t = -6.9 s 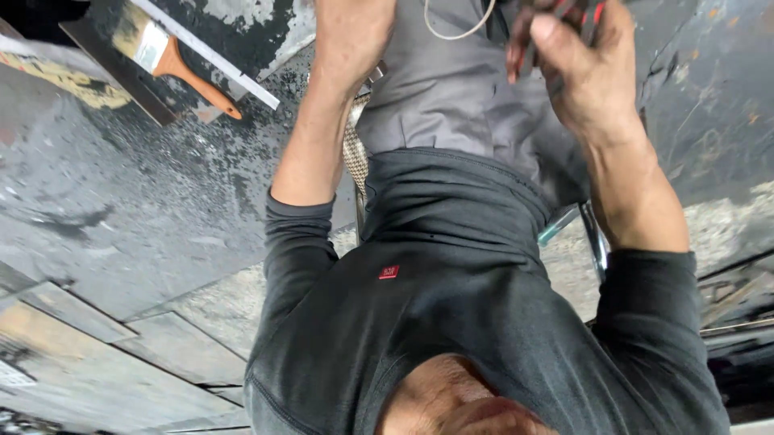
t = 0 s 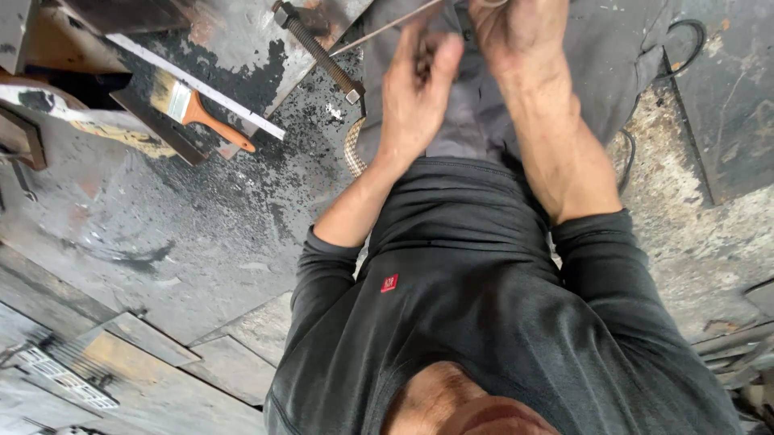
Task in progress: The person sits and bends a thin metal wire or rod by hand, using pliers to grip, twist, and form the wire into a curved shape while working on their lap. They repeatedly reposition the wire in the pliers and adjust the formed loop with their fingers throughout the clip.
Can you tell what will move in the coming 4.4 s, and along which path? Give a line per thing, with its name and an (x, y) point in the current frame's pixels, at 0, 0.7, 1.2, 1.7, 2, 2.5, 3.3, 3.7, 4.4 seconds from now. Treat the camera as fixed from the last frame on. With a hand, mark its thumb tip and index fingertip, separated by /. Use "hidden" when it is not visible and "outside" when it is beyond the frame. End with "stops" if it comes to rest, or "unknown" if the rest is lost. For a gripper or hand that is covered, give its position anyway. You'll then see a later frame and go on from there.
bent metal wire: hidden (434, 45) (448, 32) (452, 44) (452, 40) (458, 34) (457, 33) (462, 39) (452, 44)
red and black needle-nose pliers: hidden hidden (524, 34) (580, 25) (527, 50) (502, 47) (490, 44) (497, 44) (502, 42)
left hand: (455, 44)/(438, 12) (395, 3)/outside outside/(436, 19) (431, 2)/(440, 37) (431, 1)/(442, 33) outside/(447, 32) outside/(428, 40) (439, 3)/(437, 35) (420, 18)/(441, 20)

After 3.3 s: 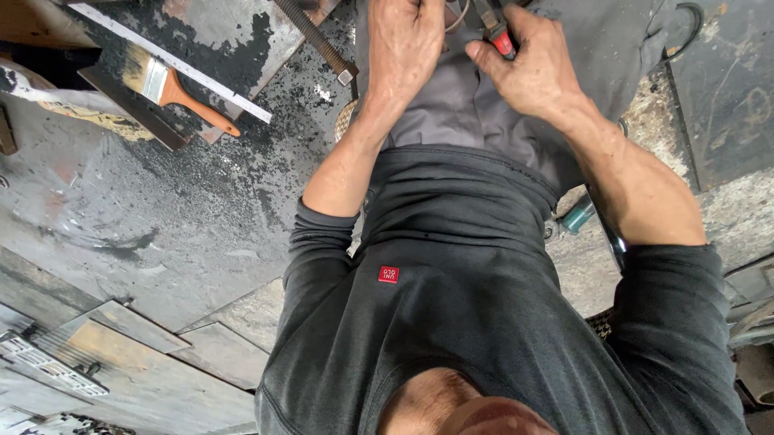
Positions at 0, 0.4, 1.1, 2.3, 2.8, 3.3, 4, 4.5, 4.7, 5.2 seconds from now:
bent metal wire: (462, 17) (466, 22) (457, 29) (471, 43) (473, 52) (475, 83) (488, 65) (471, 77) (478, 95) (503, 60)
red and black needle-nose pliers: (495, 29) (503, 29) (508, 27) (496, 88) (483, 107) (476, 122) (486, 93) (485, 114) (486, 126) (489, 102)
left hand: outside/(431, 23) outside/(440, 18) outside/(446, 2) outside/(477, 31) (406, 11)/(457, 42) (437, 15)/(467, 62) (436, 4)/(475, 47) (448, 19)/(469, 58) (471, 30)/(480, 68) (466, 11)/(491, 48)
right hand: (472, 52)/(503, 51) (493, 40)/(506, 29) (487, 49)/(505, 33) (477, 96)/(495, 78) (476, 109)/(496, 93) (482, 135)/(488, 113) (497, 111)/(489, 69) (490, 124)/(481, 92) (493, 140)/(489, 99) (484, 128)/(483, 102)

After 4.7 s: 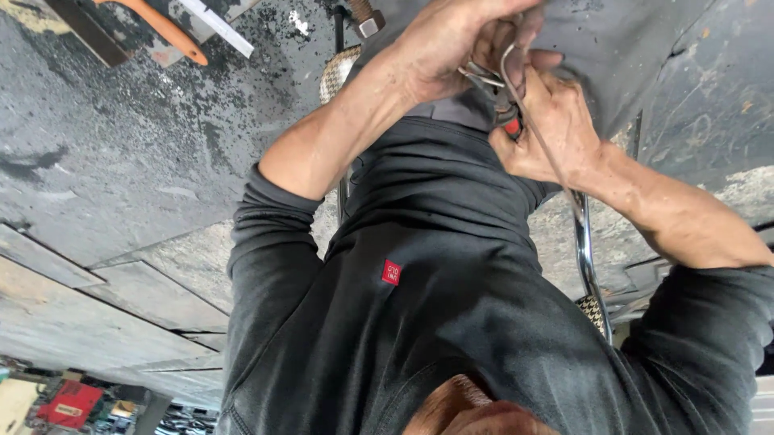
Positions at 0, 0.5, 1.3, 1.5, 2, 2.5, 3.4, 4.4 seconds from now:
bent metal wire: (508, 70) (540, 33) (520, 4) outside (521, 11) (531, 48) (555, 7) outside
red and black needle-nose pliers: (503, 106) (511, 79) (537, 57) (532, 52) (522, 61) (520, 90) (573, 44) (535, 61)
left hand: outside/(524, 39) outside/(531, 16) outside outside outside/(482, 3) outside/(550, 22) outside outside
right hand: (506, 123)/(515, 77) (498, 108)/(505, 77) (517, 67)/(553, 7) (511, 65)/(549, 6) (507, 60)/(542, 16) (511, 104)/(526, 55) (550, 39)/(559, 6) (528, 93)/(471, 58)

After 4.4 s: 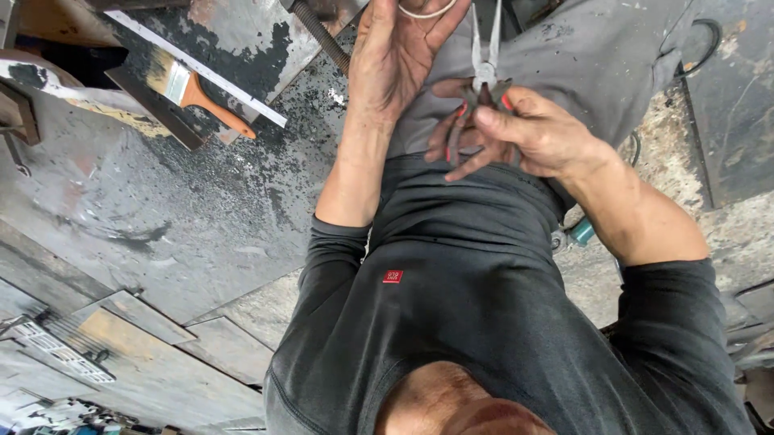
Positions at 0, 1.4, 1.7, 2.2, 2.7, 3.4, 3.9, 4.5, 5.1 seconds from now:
bent metal wire: (426, 14) (465, 23) (463, 33) (461, 48) (482, 57) (503, 65) (515, 80) (485, 85) (471, 68)
red and black needle-nose pliers: (484, 87) (487, 65) (484, 72) (493, 79) (513, 75) (535, 77) (544, 113) (520, 102) (510, 105)
left hand: outside (426, 5)/(445, 22) (439, 9)/(445, 36) (447, 16)/(455, 37) (479, 35)/(477, 49) (493, 6)/(483, 34) (495, 18)/(482, 52) (492, 37)/(509, 56) (428, 17)/(468, 42)
right hand: (479, 111)/(438, 94) (476, 71)/(462, 90) (465, 88)/(449, 85) (475, 92)/(462, 95) (491, 95)/(495, 103) (512, 107)/(531, 94) (528, 146)/(509, 105) (502, 135)/(504, 102) (489, 117)/(520, 110)

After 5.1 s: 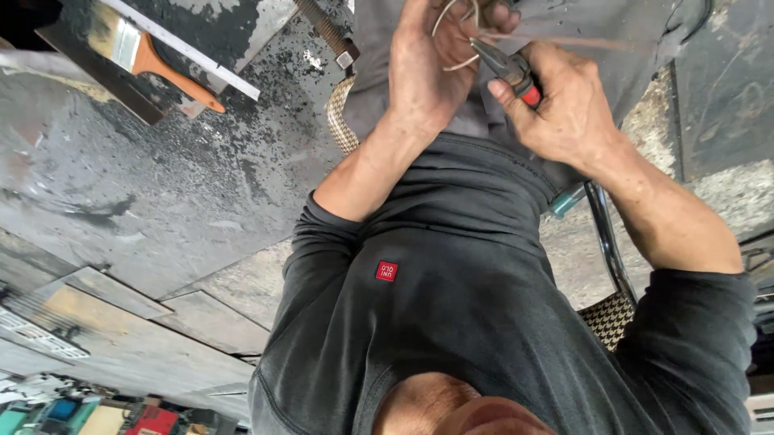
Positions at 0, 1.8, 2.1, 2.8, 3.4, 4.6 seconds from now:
bent metal wire: (474, 31) hidden hidden hidden (478, 48) (499, 19)
red and black needle-nose pliers: (514, 75) (524, 40) (511, 29) (487, 44) (483, 81) (564, 68)
right hand: (491, 88)/(525, 81) (499, 58)/(542, 67) (493, 46)/(523, 53) (497, 59)/(508, 24) (487, 104)/(498, 81) (543, 104)/(535, 78)

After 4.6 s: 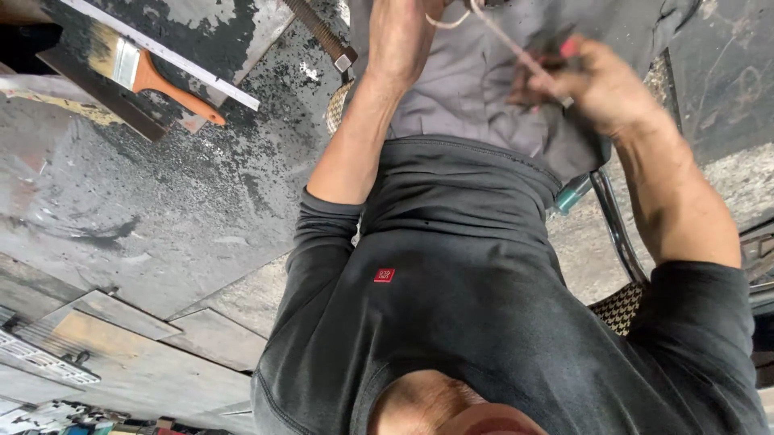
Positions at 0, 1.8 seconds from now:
bent metal wire: (481, 17) (430, 24)
red and black needle-nose pliers: (550, 60) (486, 44)
right hand: (532, 98)/(523, 73) (466, 64)/(463, 64)

